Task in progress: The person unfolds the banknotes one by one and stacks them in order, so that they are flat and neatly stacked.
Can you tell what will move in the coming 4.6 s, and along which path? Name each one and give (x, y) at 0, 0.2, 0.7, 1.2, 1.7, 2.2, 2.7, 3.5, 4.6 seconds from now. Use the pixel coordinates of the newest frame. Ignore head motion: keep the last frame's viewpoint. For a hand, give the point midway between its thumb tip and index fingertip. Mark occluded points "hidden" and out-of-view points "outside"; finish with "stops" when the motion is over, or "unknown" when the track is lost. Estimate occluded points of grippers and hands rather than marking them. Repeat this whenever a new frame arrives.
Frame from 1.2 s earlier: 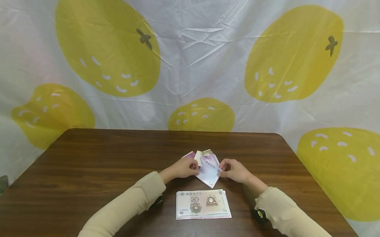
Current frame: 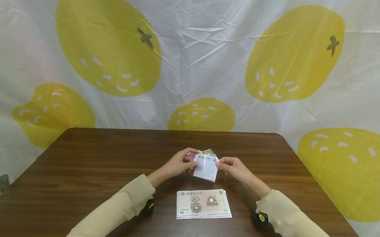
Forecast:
blue 10 banknote: (206, 168) (206, 168) (207, 175) (203, 178) (203, 180) (203, 185) (204, 193) (203, 201) (203, 203)
left hand: (200, 157) (202, 156) (199, 164) (198, 163) (194, 165) (195, 169) (192, 177) (189, 185) (187, 187)
right hand: (217, 162) (217, 163) (216, 166) (217, 166) (219, 166) (220, 170) (221, 176) (220, 184) (220, 187)

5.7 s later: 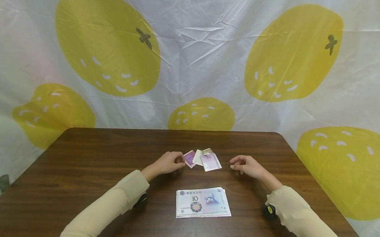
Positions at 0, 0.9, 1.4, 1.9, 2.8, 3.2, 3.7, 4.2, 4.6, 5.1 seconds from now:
light purple 5 banknote: (211, 162) (211, 162) (211, 162) (210, 162) (209, 165) (210, 166) (209, 168) (208, 163) (207, 165) (206, 172)
left hand: (187, 161) (196, 156) (201, 157) (204, 156) (201, 161) (203, 161) (202, 162) (201, 158) (201, 159) (202, 162)
right hand: (231, 163) (224, 158) (221, 160) (219, 161) (219, 162) (219, 162) (219, 162) (219, 160) (218, 160) (217, 164)

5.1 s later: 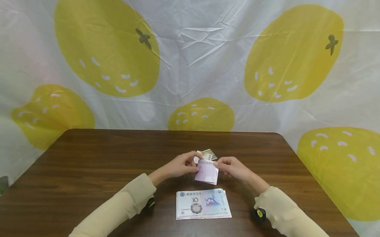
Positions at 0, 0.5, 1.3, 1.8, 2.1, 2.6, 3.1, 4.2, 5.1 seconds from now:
light purple 5 banknote: (207, 172) (205, 178) (203, 184) (203, 192) (202, 200) (203, 203) stops
left hand: (202, 162) (199, 166) (195, 169) (195, 177) (194, 183) (194, 187) (193, 187) (194, 160) (197, 156)
right hand: (217, 164) (214, 167) (218, 169) (219, 178) (218, 183) (218, 186) (218, 189) (224, 155) (213, 156)

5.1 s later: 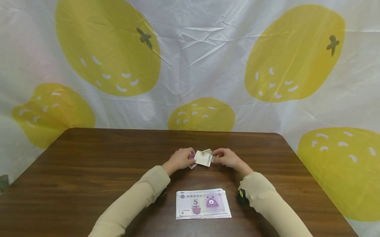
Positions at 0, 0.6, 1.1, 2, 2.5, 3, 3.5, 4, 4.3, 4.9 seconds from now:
pale green 1 banknote: (203, 159) (203, 160) (203, 159) (203, 157) (202, 145) (203, 150) (204, 156) (204, 158) (198, 152) (200, 155)

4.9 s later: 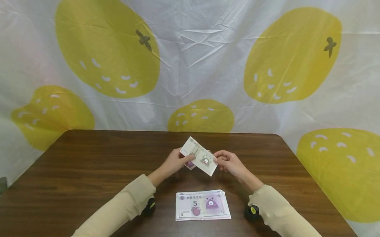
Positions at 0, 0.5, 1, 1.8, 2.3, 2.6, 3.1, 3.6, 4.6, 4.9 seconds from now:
pale green 1 banknote: (200, 156) (201, 163) (204, 170) (205, 189) (204, 198) (203, 202) stops
left hand: (195, 153) (192, 151) (193, 159) (191, 177) (190, 186) (190, 188) (189, 190) (188, 191) (184, 159) (183, 156)
right hand: (215, 156) (216, 157) (217, 160) (216, 174) (216, 183) (217, 186) (216, 188) (217, 190) (217, 159) (215, 157)

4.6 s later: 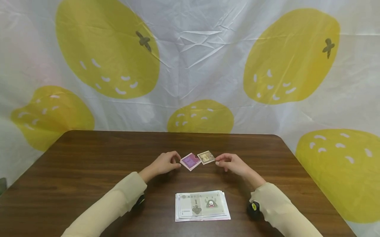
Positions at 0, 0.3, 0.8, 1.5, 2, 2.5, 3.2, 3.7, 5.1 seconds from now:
small dark purple banknote: (191, 161) (191, 161) (191, 161) (191, 161) (192, 162) (194, 161) (197, 147) (197, 146) (201, 164)
left hand: (183, 160) (182, 156) (183, 155) (185, 158) (186, 159) (187, 158) (191, 152) (193, 154) (196, 155)
right hand: (217, 159) (215, 158) (208, 156) (201, 158) (202, 160) (204, 158) (205, 149) (206, 149) (210, 157)

